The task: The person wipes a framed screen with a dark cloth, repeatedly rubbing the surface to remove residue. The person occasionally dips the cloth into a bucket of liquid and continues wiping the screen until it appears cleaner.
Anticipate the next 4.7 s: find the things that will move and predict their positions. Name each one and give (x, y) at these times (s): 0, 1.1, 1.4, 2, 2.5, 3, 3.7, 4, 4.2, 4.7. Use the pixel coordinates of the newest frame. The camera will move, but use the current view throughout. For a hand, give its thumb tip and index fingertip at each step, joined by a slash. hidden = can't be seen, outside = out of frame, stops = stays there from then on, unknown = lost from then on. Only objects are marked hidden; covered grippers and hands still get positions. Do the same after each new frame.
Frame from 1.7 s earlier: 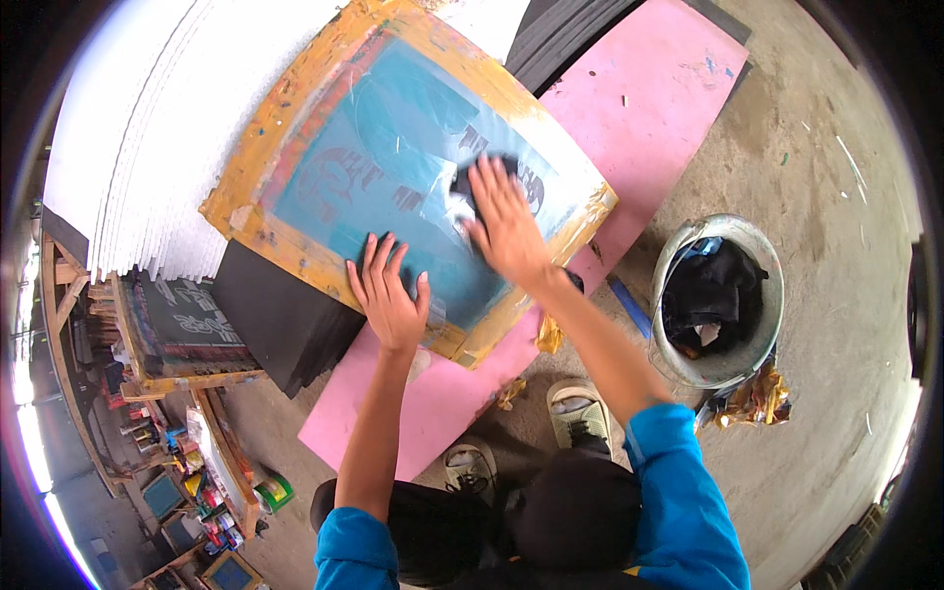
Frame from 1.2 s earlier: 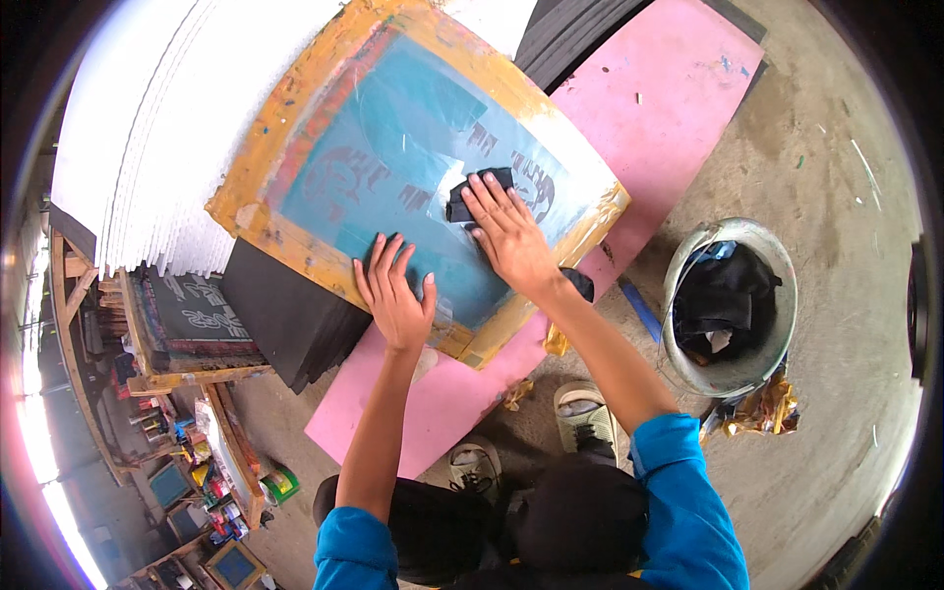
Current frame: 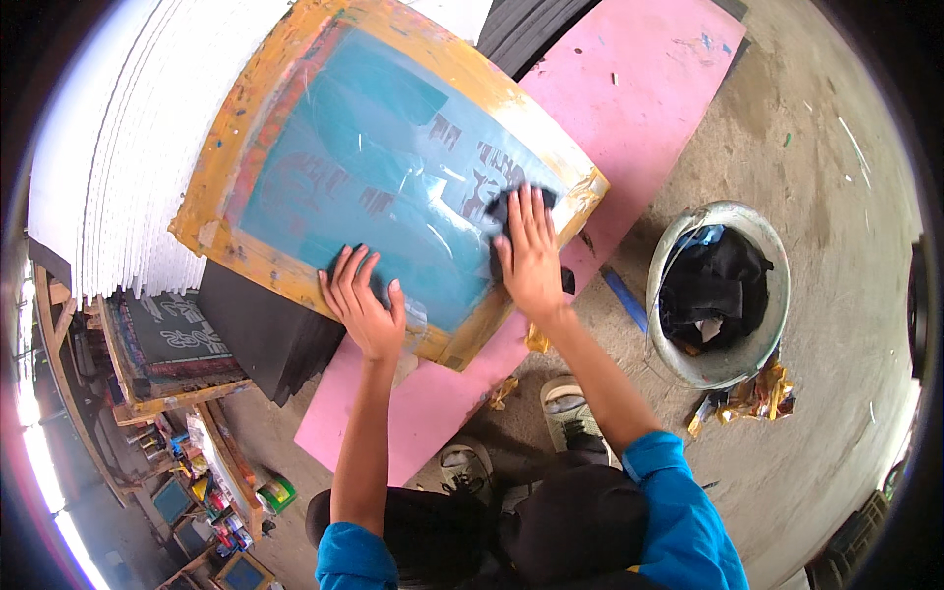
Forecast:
wooden-framed blue printing screen: (389, 180) (387, 177) (384, 174) (375, 186) (373, 191) (365, 195) (360, 194) (390, 186) (380, 192) (283, 243)
dark wiping cloth: (521, 211) (535, 185) (530, 231) (487, 250) (426, 184) (303, 104) (246, 142) (239, 139) (225, 139) (129, 155)
left hand: (392, 276)/(373, 254) (397, 275)/(373, 253) (396, 276)/(371, 255) (351, 278)/(319, 270) (353, 281)/(312, 276) (345, 290)/(305, 281) (305, 253)/(271, 258) (225, 183)/(239, 202) (210, 185)/(234, 192) (148, 229)/(146, 221)
right hand: (499, 230)/(516, 187) (518, 202)/(528, 162) (509, 248)/(520, 207) (464, 290)/(475, 234) (413, 244)/(422, 167) (309, 175)/(291, 113) (262, 184)/(232, 149) (250, 161)/(227, 139) (239, 154)/(214, 139) (151, 163)/(117, 160)

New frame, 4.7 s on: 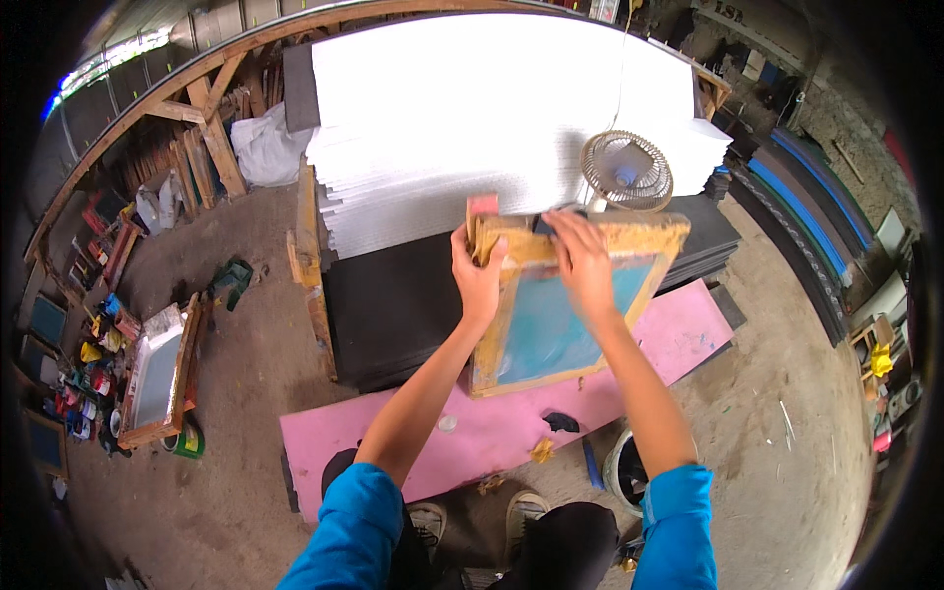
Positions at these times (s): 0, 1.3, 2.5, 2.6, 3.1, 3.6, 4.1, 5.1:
wooden-framed blue printing screen: (568, 313) (579, 328) (574, 334) (576, 334) (576, 325) (578, 323) (581, 326) (581, 334)
dark wiping cloth: (555, 224) (518, 266) (652, 258) (658, 258) (602, 245) (712, 232) (687, 241) (683, 258)
left hand: (502, 238)/(475, 222) (467, 251)/(483, 239) (461, 254)/(477, 240) (466, 250)/(477, 237) (494, 244)/(475, 234) (483, 245)/(465, 234) (488, 259)/(472, 242) (500, 265)/(479, 248)
right hand: (556, 238)/(550, 217) (522, 275)/(518, 262) (665, 276)/(654, 251) (665, 273)/(655, 246) (591, 272)/(587, 243) (699, 227)/(685, 209) (691, 269)/(682, 236) (684, 253)/(680, 247)

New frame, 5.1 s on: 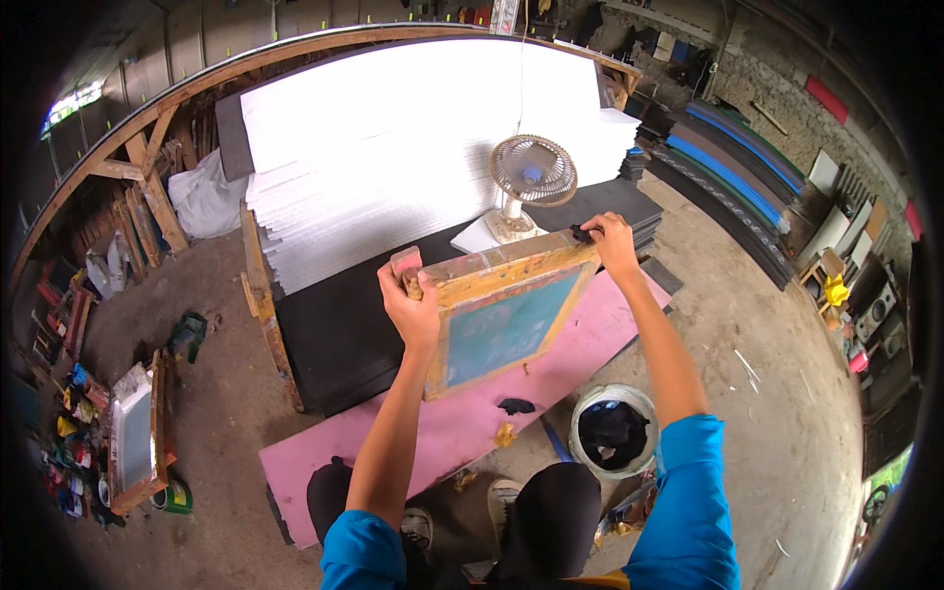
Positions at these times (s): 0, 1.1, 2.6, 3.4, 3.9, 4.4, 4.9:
wooden-framed blue printing screen: (504, 319) (494, 326) (502, 311) (505, 318) (508, 320) (482, 273) (527, 265)
dark wiping cloth: (584, 235) (499, 249) (438, 253) (479, 351) (485, 395) stops
left hand: (422, 272)/(402, 262) (420, 262)/(408, 253) (401, 245)/(402, 231) (410, 249)/(403, 227) (465, 258)/(446, 256) (457, 252)/(433, 249) (464, 299)/(451, 245)
right hand: (591, 232)/(586, 227) (502, 279)/(492, 247) (431, 282)/(417, 267) (488, 346)/(481, 337) (491, 241)/(497, 239) (481, 270)/(481, 236) (505, 306)/(492, 278)

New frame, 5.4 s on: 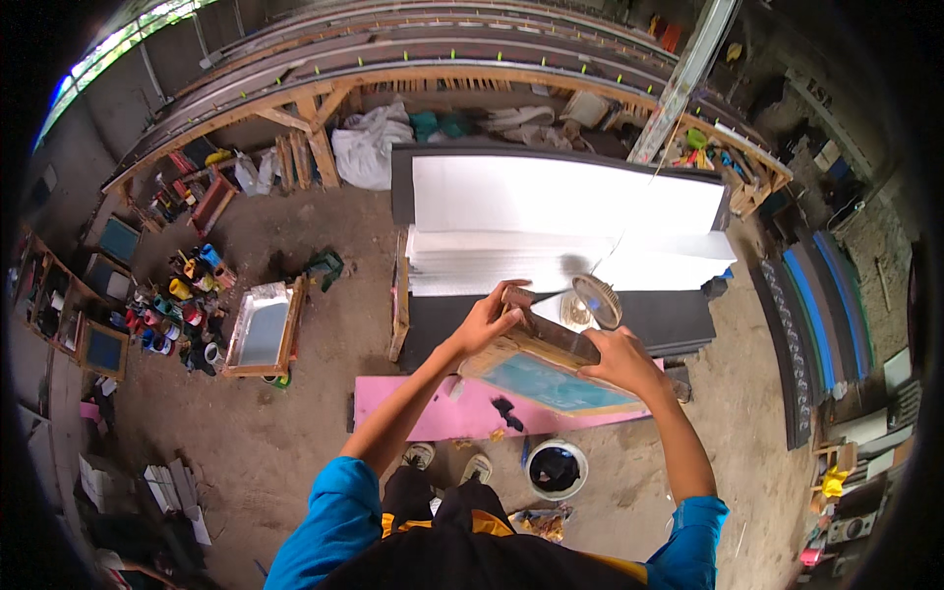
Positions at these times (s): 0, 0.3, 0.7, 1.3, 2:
wooden-framed blue printing screen: (561, 372) (549, 376) (351, 402) (194, 431) (107, 463)
left hand: (522, 312)/(522, 286) (460, 267)/(499, 280) (317, 339)/(327, 346) (164, 399)/(176, 395) (82, 433)/(83, 454)
right hand: (579, 377)/(585, 340) (588, 362)/(580, 308) (351, 354)/(351, 319) (164, 414)/(164, 407) (79, 421)/(81, 423)

